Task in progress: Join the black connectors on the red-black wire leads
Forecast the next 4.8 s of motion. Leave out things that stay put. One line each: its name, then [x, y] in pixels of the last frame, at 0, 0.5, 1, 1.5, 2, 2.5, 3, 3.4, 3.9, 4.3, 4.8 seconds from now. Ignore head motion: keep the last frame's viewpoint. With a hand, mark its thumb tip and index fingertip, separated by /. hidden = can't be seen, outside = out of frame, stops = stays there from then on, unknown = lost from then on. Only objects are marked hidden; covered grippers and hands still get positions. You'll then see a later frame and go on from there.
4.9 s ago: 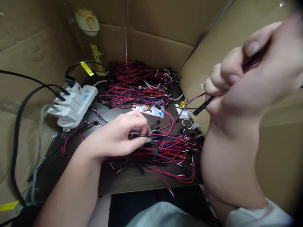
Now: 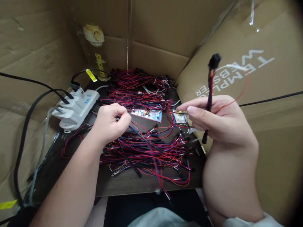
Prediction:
red-black wire harness with black connectors: [209, 106] [225, 114] [206, 122] [151, 106] [140, 107] [140, 107] [146, 112] [143, 96] [140, 100] [141, 103] hidden
left hand: [128, 116]/[124, 126] [138, 126]/[140, 124] [145, 135]/[154, 118] [115, 99]/[118, 103] [113, 97]/[111, 98] [117, 102]/[114, 105] [117, 101]/[115, 104] [102, 95]/[102, 95] [109, 97]/[109, 98] [113, 102]/[110, 101] [139, 119]/[138, 111]
right hand: [186, 109]/[178, 108] [246, 57]/[213, 83] outside/[256, 73] [180, 94]/[163, 103] [172, 100]/[156, 104] [176, 105]/[173, 106] [176, 115]/[174, 109] [181, 90]/[180, 89] [171, 93]/[169, 96] [170, 100]/[173, 98] [160, 121]/[161, 122]

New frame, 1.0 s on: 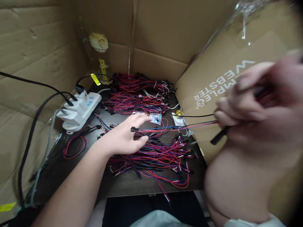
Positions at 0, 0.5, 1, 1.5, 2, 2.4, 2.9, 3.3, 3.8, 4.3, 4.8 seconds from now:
red-black wire harness with black connectors: [201, 124] [151, 110] [142, 111] [141, 110] [146, 115] [144, 100] [141, 103] [141, 106] hidden hidden hidden
red-black wire harness with black connectors: hidden hidden hidden hidden hidden hidden hidden hidden hidden [168, 131] [142, 101]
left hand: [146, 137]/[154, 121] [119, 102]/[120, 106] [117, 100]/[114, 101] [119, 105]/[116, 108] [119, 105]/[117, 107] [105, 99]/[106, 99] [111, 100]/[112, 101] [115, 105]/[111, 104] [140, 122]/[138, 114] [147, 133]/[148, 133] [145, 115]/[145, 116]
right hand: [274, 51]/[241, 84] [179, 99]/[163, 107] [171, 104]/[156, 108] [175, 109]/[172, 110] [175, 118]/[173, 113] [180, 95]/[179, 95] [170, 97]/[169, 100] [169, 104]/[172, 102] [160, 124]/[161, 125] [170, 113]/[170, 109] [156, 125]/[155, 114]

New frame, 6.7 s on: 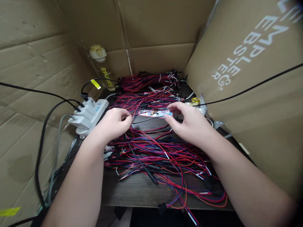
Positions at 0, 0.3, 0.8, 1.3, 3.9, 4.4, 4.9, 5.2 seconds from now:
red-black wire harness with black connectors: [159, 146] [158, 147] [156, 145] [160, 145] hidden hidden [181, 109] [145, 117]
left hand: [132, 118]/[131, 124] [136, 116]/[136, 120] [143, 115]/[140, 115] [146, 113]/[147, 107] [116, 111]/[115, 106] [133, 127]/[133, 132] [133, 121]/[137, 118] [142, 122]/[149, 117]
right hand: [166, 114]/[166, 110] [151, 135]/[155, 129] [147, 131]/[146, 125] [137, 123]/[139, 124] unknown

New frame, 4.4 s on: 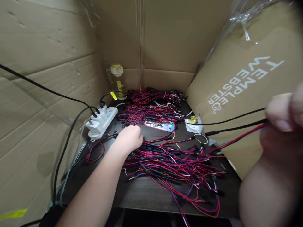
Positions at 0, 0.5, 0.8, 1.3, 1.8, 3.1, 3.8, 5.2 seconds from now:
red-black wire harness with black connectors: hidden [184, 126] [157, 129] [158, 129] [158, 133] [173, 133] [178, 122] [154, 115]
left hand: [141, 135]/[140, 140] [143, 131]/[146, 128] [155, 134]/[160, 130] [156, 130]/[157, 131] [151, 125]/[150, 130] [134, 104]/[149, 110] [166, 158]/[167, 147] [168, 149]/[166, 142]

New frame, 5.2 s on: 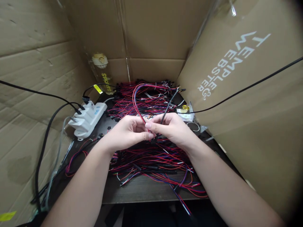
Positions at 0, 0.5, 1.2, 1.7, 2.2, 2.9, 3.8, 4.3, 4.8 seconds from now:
red-black wire harness with black connectors: [140, 104] [147, 84] [170, 89] [169, 89] [142, 92] [149, 96] [157, 106] [166, 112] [182, 97]
left hand: [157, 139]/[156, 132] [151, 121]/[150, 107] [152, 118]/[149, 118] [147, 112]/[147, 117] [118, 96]/[121, 99] [121, 98]/[124, 104] [132, 110]/[133, 109] [142, 120]/[142, 122] [160, 117]/[156, 125]
right hand: [146, 127]/[148, 130] [141, 133]/[152, 137] [148, 127]/[158, 133] [146, 131]/[155, 135] [139, 148]/[152, 146] [179, 98]/[166, 100] [181, 97]/[175, 101] [180, 102]/[175, 105] [196, 80]/[190, 87]

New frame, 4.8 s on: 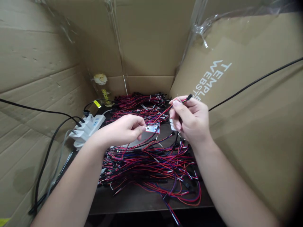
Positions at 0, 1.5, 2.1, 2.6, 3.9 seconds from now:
red-black wire harness with black connectors: [163, 113] [156, 126] [153, 129] [153, 124] [153, 132]
left hand: [148, 130]/[145, 136] [147, 135]/[146, 138] [147, 132]/[146, 137] [141, 126]/[140, 124] [151, 135]/[151, 140]
right hand: [170, 102]/[169, 106] [156, 117]/[156, 124] [145, 132]/[149, 132] [158, 120]/[152, 118] [146, 133]/[143, 130]

